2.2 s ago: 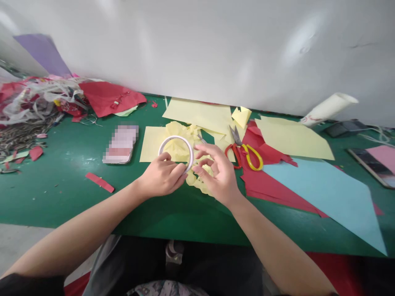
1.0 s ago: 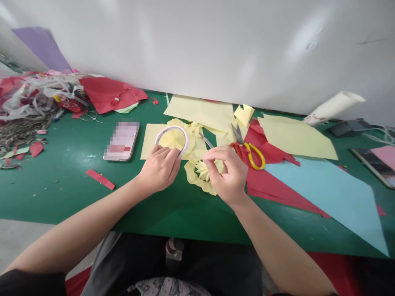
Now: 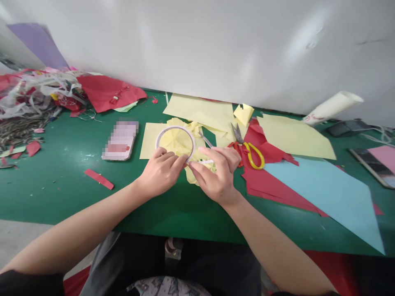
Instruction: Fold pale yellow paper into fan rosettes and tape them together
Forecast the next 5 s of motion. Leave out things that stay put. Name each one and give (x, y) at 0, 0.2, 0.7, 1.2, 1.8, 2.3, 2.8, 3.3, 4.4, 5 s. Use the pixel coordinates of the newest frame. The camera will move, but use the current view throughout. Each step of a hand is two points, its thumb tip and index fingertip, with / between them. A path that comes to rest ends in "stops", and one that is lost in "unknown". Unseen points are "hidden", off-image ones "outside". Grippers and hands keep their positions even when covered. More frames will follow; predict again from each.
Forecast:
white double-sided tape roll: (175, 146) (177, 148) (181, 152) (185, 156) (187, 162) (183, 159) (168, 177) (151, 163) (147, 160) (147, 160)
pale yellow pleated paper rosette: (177, 138) (177, 138) (177, 138) (177, 138) (177, 138) (177, 138) (177, 138) (177, 138) (182, 138) (185, 176)
pale yellow paper rosette with cutouts: (204, 168) (204, 168) (204, 168) (204, 168) (204, 168) (204, 168) (204, 168) (204, 168) (204, 168) (215, 196)
short white tape strip: hidden hidden hidden hidden hidden (204, 190) (211, 145) (205, 145) (199, 152) (191, 172)
left hand: (185, 162)/(185, 158) (186, 166)/(188, 162) (188, 171)/(193, 169) (188, 171)/(193, 175) (189, 170)/(188, 183) (181, 157)/(182, 172) (170, 164)/(155, 178) (156, 148)/(146, 155) (178, 129)/(179, 132) (184, 160)/(185, 165)
right hand: (192, 163)/(192, 166) (193, 165)/(191, 168) (193, 171)/(192, 176) (196, 173)/(193, 181) (198, 176)/(193, 185) (203, 183)/(201, 199) (214, 154)/(206, 141) (206, 150)/(207, 143) (205, 162)/(207, 145) (197, 172)/(194, 162)

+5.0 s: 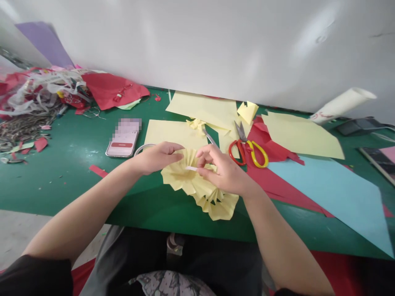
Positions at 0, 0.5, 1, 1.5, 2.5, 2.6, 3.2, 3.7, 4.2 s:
pale yellow pleated paper rosette: (187, 172) (195, 187) (192, 187) (194, 183) (193, 185) (193, 185) (193, 185) (187, 179) (185, 175)
short white tape strip: (193, 169) (193, 170) (191, 171) (194, 164) (194, 162) (194, 162) (192, 160) (194, 161) (197, 156)
left hand: (186, 157)/(187, 162) (190, 166)/(187, 175) (193, 162)/(193, 168) (192, 163)/(197, 168) (192, 162)/(199, 165) (191, 163)/(200, 165) (185, 164)/(200, 161) (190, 160)/(194, 162) (186, 153)/(184, 154)
right hand: (198, 169)/(196, 159) (192, 170)/(198, 164) (193, 170)/(199, 167) (196, 164)/(202, 161) (196, 162)/(202, 160) (195, 162)/(202, 160) (192, 160)/(203, 159) (201, 151)/(203, 148) (206, 154)/(201, 154)

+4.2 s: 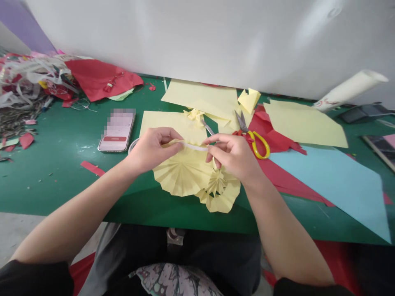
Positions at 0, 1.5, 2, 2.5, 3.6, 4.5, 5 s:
pale yellow pleated paper rosette: (183, 169) (188, 173) (187, 173) (187, 169) (194, 175) (201, 171) (204, 168)
pale yellow paper rosette with cutouts: (218, 185) (218, 185) (218, 185) (218, 185) (237, 178) stops
short white tape strip: (196, 148) (191, 149) (190, 152) (189, 150) (192, 151) (192, 155) (198, 155)
left hand: (184, 146)/(182, 146) (187, 153)/(177, 155) (186, 154)/(177, 157) (184, 154)/(177, 157) (189, 147)/(186, 143) (190, 153)/(190, 140) (191, 161)/(193, 139)
right hand: (206, 146)/(201, 146) (198, 151)/(200, 152) (193, 151)/(201, 157) (194, 150)/(197, 151) (194, 152)/(202, 156) (193, 157)/(201, 160) (194, 157)/(201, 151)

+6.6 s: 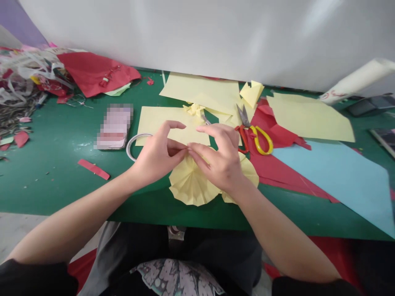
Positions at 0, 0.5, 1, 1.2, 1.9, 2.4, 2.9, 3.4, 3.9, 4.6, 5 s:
pale yellow pleated paper rosette: (194, 176) (187, 177) (189, 171) (188, 167) (187, 178) (189, 175) (189, 173) (190, 176) (189, 174) (188, 171) (187, 175)
short white tape strip: hidden hidden hidden hidden (185, 160) (189, 152) (190, 149) (190, 149) (191, 149) (192, 144) (191, 148)
left hand: (187, 152)/(184, 129) (187, 154)/(184, 134) (180, 142)/(167, 128) (179, 142)/(169, 126) (188, 153)/(183, 139) (187, 149)/(182, 138) (188, 151)/(184, 140) (187, 152)/(185, 142) (191, 152)/(185, 143) (186, 147)/(183, 138) (191, 153)/(185, 140)
right hand: (194, 149)/(189, 146) (195, 149)/(192, 157) (199, 154)/(194, 152) (203, 146)/(195, 141) (190, 161)/(195, 143) (192, 152)/(198, 136) (191, 151)/(198, 137) (191, 151)/(198, 138) (193, 149)/(198, 139) (199, 145)/(198, 142) (196, 150)/(196, 148)

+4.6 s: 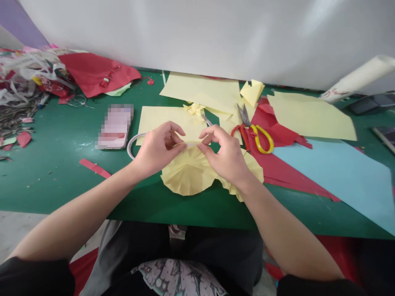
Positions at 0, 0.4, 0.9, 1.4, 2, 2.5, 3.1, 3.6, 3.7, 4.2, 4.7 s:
pale yellow pleated paper rosette: (188, 169) (187, 174) (188, 176) (191, 173) (196, 170) (198, 172) (198, 173) (196, 170) stops
short white tape strip: (193, 143) (191, 147) (190, 150) (191, 132) (187, 147) stops
left hand: (186, 146)/(183, 137) (192, 152)/(186, 139) (186, 151)/(185, 137) unknown
right hand: (199, 144)/(198, 141) (196, 148)/(196, 147) (197, 150)/(193, 153) (212, 135)/(204, 137) (197, 145)/(195, 149) (195, 145)/(195, 151) (195, 146)/(196, 153) stops

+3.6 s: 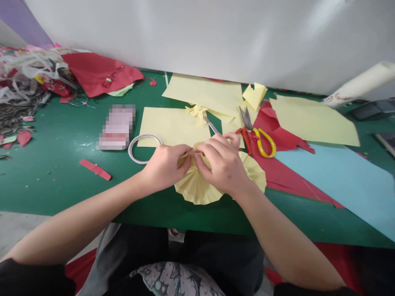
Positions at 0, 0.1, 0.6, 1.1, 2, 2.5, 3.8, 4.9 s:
right hand: (198, 151)/(198, 155) (200, 151)/(198, 156) (200, 152)/(198, 156) (200, 152)/(198, 157) (197, 154)/(200, 161) stops

